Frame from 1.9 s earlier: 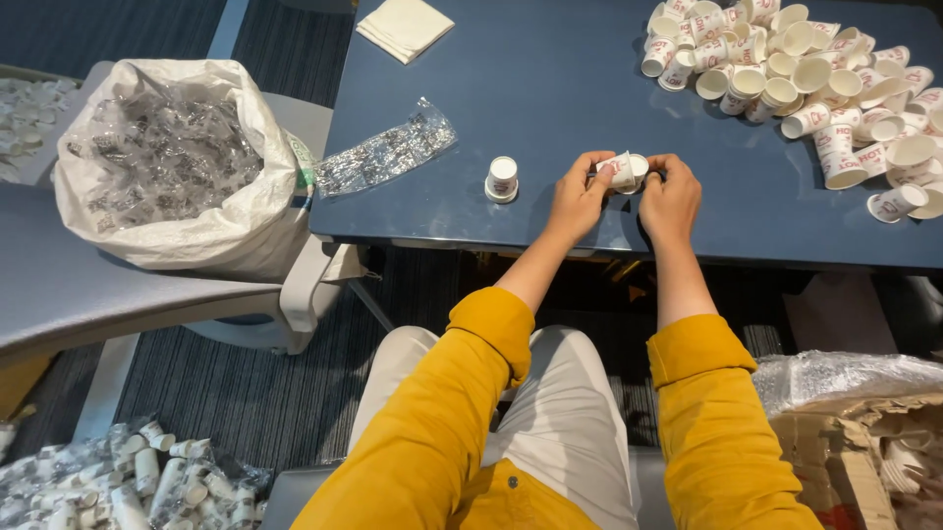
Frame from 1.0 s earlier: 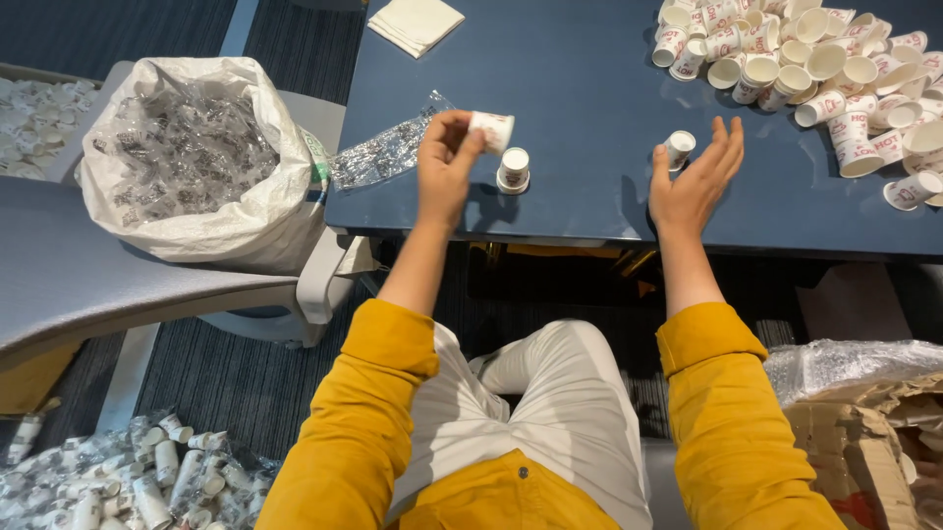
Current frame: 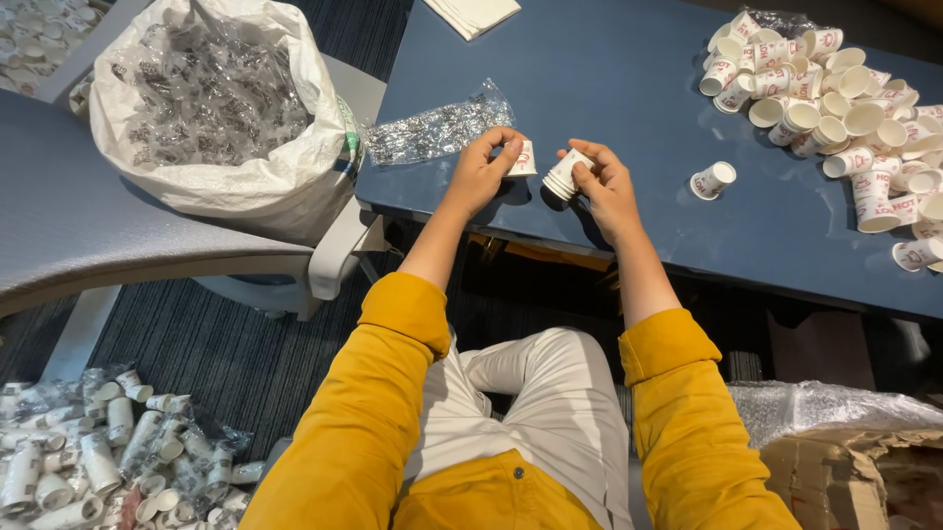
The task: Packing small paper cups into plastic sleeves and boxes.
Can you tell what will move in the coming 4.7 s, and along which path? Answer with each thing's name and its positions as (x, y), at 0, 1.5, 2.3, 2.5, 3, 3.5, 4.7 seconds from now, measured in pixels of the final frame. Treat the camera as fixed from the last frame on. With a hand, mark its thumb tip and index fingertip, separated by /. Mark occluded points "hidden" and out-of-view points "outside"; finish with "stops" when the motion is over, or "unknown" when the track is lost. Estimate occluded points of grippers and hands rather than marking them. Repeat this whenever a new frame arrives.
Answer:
stack of white paper cups: (566, 175) (556, 188) (558, 181) (555, 181) stops
white paper cup with red print: (519, 158) (563, 161) (559, 170) (556, 169) (558, 172) hidden hidden
white paper cup with red print: (713, 181) (713, 181) (713, 181) (713, 181) (694, 179) (573, 154) (553, 169)
left hand: (517, 140)/(524, 145) (565, 172)/(568, 137) (559, 185)/(555, 174) (553, 186)/(557, 169) (537, 156)/(546, 126) (558, 161)/(560, 131) (559, 158)/(563, 150)
right hand: (575, 160)/(569, 142) (570, 173)/(577, 140) (567, 182)/(567, 160) (582, 177)/(588, 147) (685, 184)/(717, 155) (565, 165)/(590, 130) (571, 178)/(567, 155)

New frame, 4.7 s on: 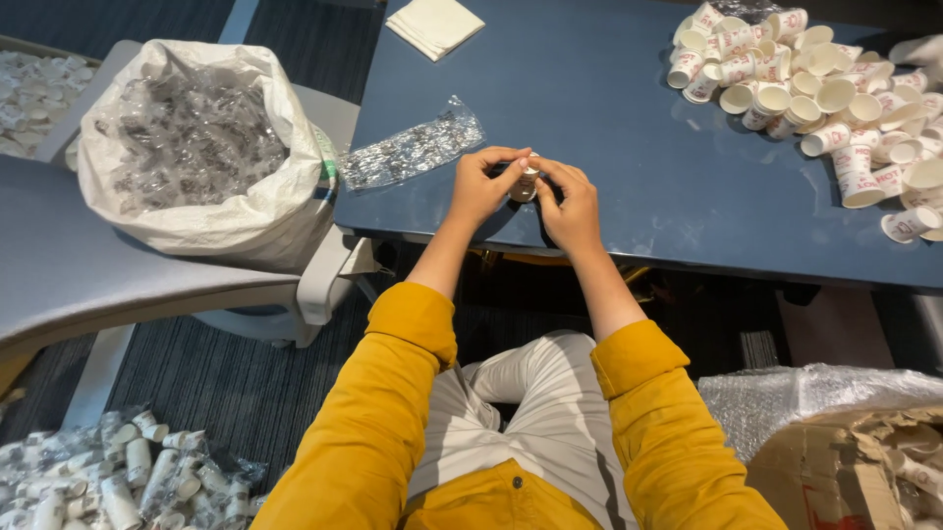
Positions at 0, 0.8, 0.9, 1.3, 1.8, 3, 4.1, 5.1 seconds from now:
white paper cup with red print: hidden (759, 100) (757, 99) (729, 115) (685, 173) (649, 186) (585, 175) (527, 170)
left hand: (525, 160)/(529, 152) (504, 149)/(509, 132) (502, 149)/(508, 132) (497, 144)/(508, 134) (565, 181)/(559, 167) (648, 192)/(644, 171) (572, 177)/(575, 154) (520, 178)/(523, 152)
right hand: (539, 178)/(532, 156) (735, 118)/(776, 80) (732, 125)/(783, 79) (733, 122)/(751, 109) (702, 184)/(697, 179) (686, 199)/(712, 163) (604, 173)/(592, 145) (530, 180)/(534, 156)

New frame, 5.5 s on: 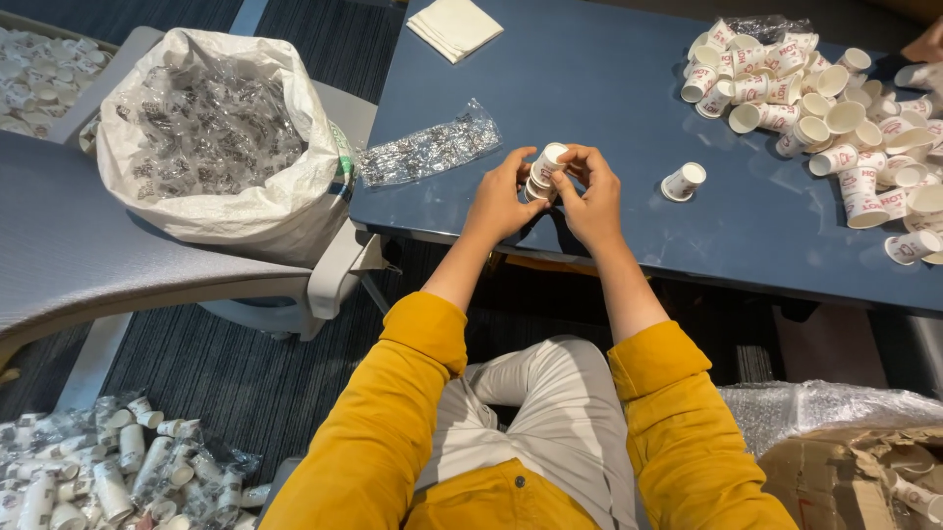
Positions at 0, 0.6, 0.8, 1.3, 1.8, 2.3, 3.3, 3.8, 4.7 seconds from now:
white paper cup with red print: (548, 163) (547, 178) (548, 179) (556, 167) (551, 175) (547, 181) (534, 184) stops
white paper cup with red print: (682, 181) (682, 181) (682, 181) (682, 181) (682, 181) (682, 181) (683, 180) (693, 188) (707, 188)
left hand: (552, 204)/(535, 147) (550, 199)/(539, 168) (548, 201)/(539, 171) (549, 202)/(540, 172) (559, 203)/(537, 174) (554, 207)/(538, 173) (617, 216)/(597, 199) (660, 194)/(660, 203) (630, 195)/(632, 196)
right hand: (554, 170)/(562, 160) (543, 189)/(555, 177) (541, 188)/(557, 177) (550, 176)/(565, 164) (547, 181)/(557, 165) (559, 174)/(555, 163) (683, 173)/(691, 160) (701, 179)/(703, 171) (718, 177)/(721, 170)

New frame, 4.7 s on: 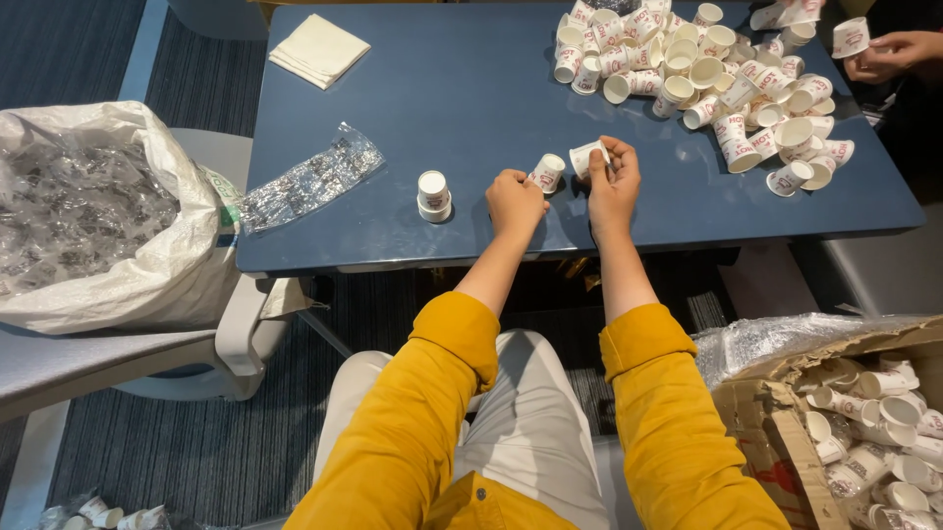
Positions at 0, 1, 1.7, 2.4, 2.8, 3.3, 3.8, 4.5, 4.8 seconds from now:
white paper cup with red print: (589, 159) (448, 164) (434, 174) (436, 187) (434, 183) (441, 182) hidden hidden hidden
white paper cup with red print: (547, 174) (538, 177) (538, 177) (538, 177) (538, 177) (550, 168) (451, 163) (441, 177) (443, 185)
left hand: (525, 180)/(529, 180) (443, 181)/(439, 147) (429, 184)/(430, 146) (447, 205)/(436, 164) (444, 209)/(430, 158) (439, 202)/(414, 151) (437, 167)/(432, 133) (437, 184)/(436, 162) (439, 196)/(438, 170)
right hand: (597, 146)/(601, 139) (465, 166)/(454, 140) (441, 177)/(440, 153) (448, 189)/(443, 166) (565, 171)/(567, 133) (542, 178)/(559, 147) (458, 176)/(462, 147) (452, 183)/(446, 154) (453, 195)/(450, 164)

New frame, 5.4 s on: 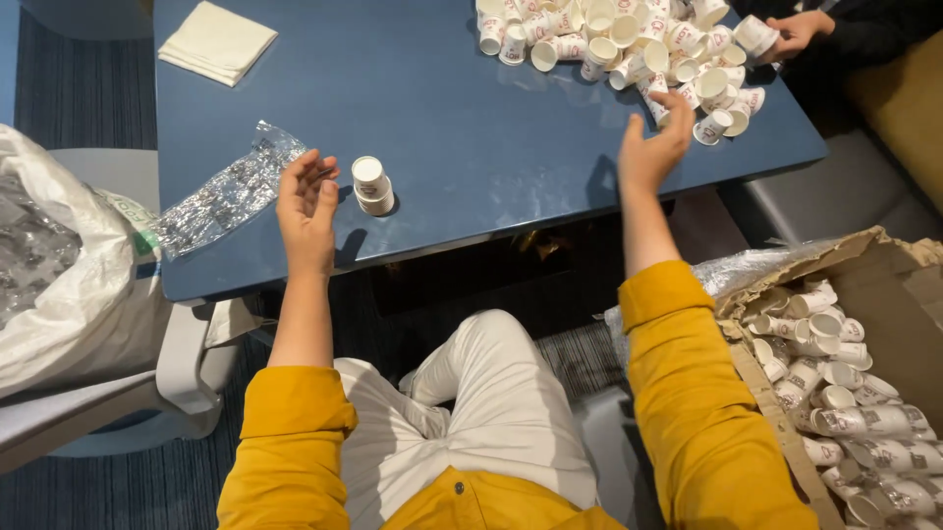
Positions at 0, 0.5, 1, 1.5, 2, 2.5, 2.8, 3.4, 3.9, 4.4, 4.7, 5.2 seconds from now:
white paper cup with red print: (657, 100) (644, 120) (444, 166) (369, 154) (373, 168) (370, 181) (368, 172) (368, 179) (368, 179) (369, 177) (364, 180) hidden
white paper cup with red print: hidden hidden hidden hidden hidden hidden hidden (650, 93) (460, 151) (415, 163) (421, 156) (372, 156)
left hand: (332, 180)/(316, 153) (323, 182)/(320, 163) (339, 183)/(333, 168) (367, 161)/(353, 130) (366, 166)/(364, 145) (383, 202)/(361, 161) (390, 203)/(346, 142) (356, 189)/(303, 141) (358, 188)/(331, 148) (381, 198)/(351, 157) (380, 207)/(347, 158) (364, 184)/(346, 151)
right hand: (629, 118)/(652, 94) (627, 126)/(653, 111) (444, 183)/(456, 154) (377, 168)/(379, 137) (383, 175)/(371, 144) (379, 194)/(370, 157) (447, 168)/(465, 110) (621, 112)/(638, 87) (463, 164)/(472, 129) (413, 192)/(410, 135) (405, 166)/(411, 137) (373, 150)/(372, 133)

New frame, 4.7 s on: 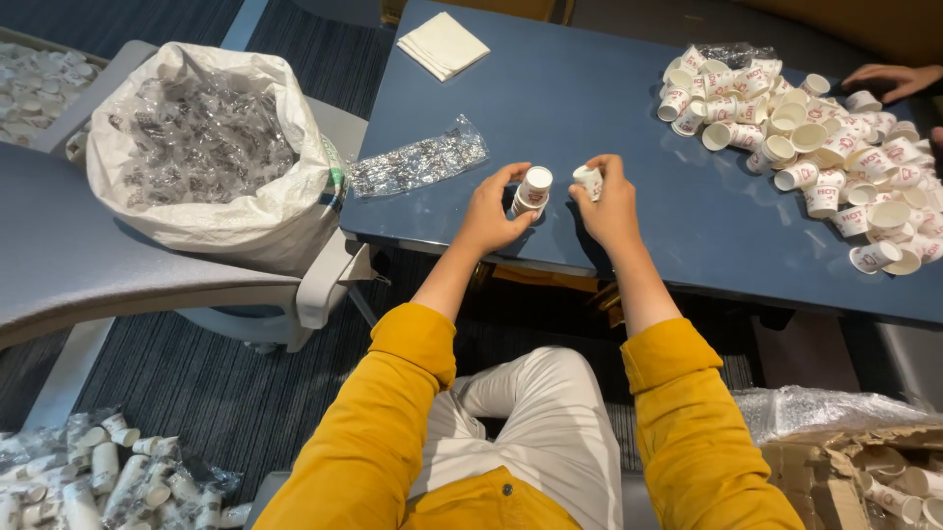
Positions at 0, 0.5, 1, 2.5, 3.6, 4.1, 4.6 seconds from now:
white paper cup with red print: (588, 183) (555, 168) (554, 171) (542, 175) (542, 175) hidden hidden
white paper cup with red print: (875, 258) (875, 258) (875, 258) (838, 274) (682, 213) (559, 178) (560, 151)
left hand: (538, 213)/(528, 163) (540, 187)/(539, 156) (543, 183)/(545, 154) (534, 187)/(520, 151) (558, 199)/(555, 181) (546, 178)/(552, 155) (542, 154)/(551, 123)
right hand: (570, 186)/(586, 164) (559, 162)/(563, 149) (560, 174)/(554, 146) (812, 269)/(853, 264) (663, 216)/(693, 202) (566, 198)/(580, 164) (567, 160)/(575, 144)

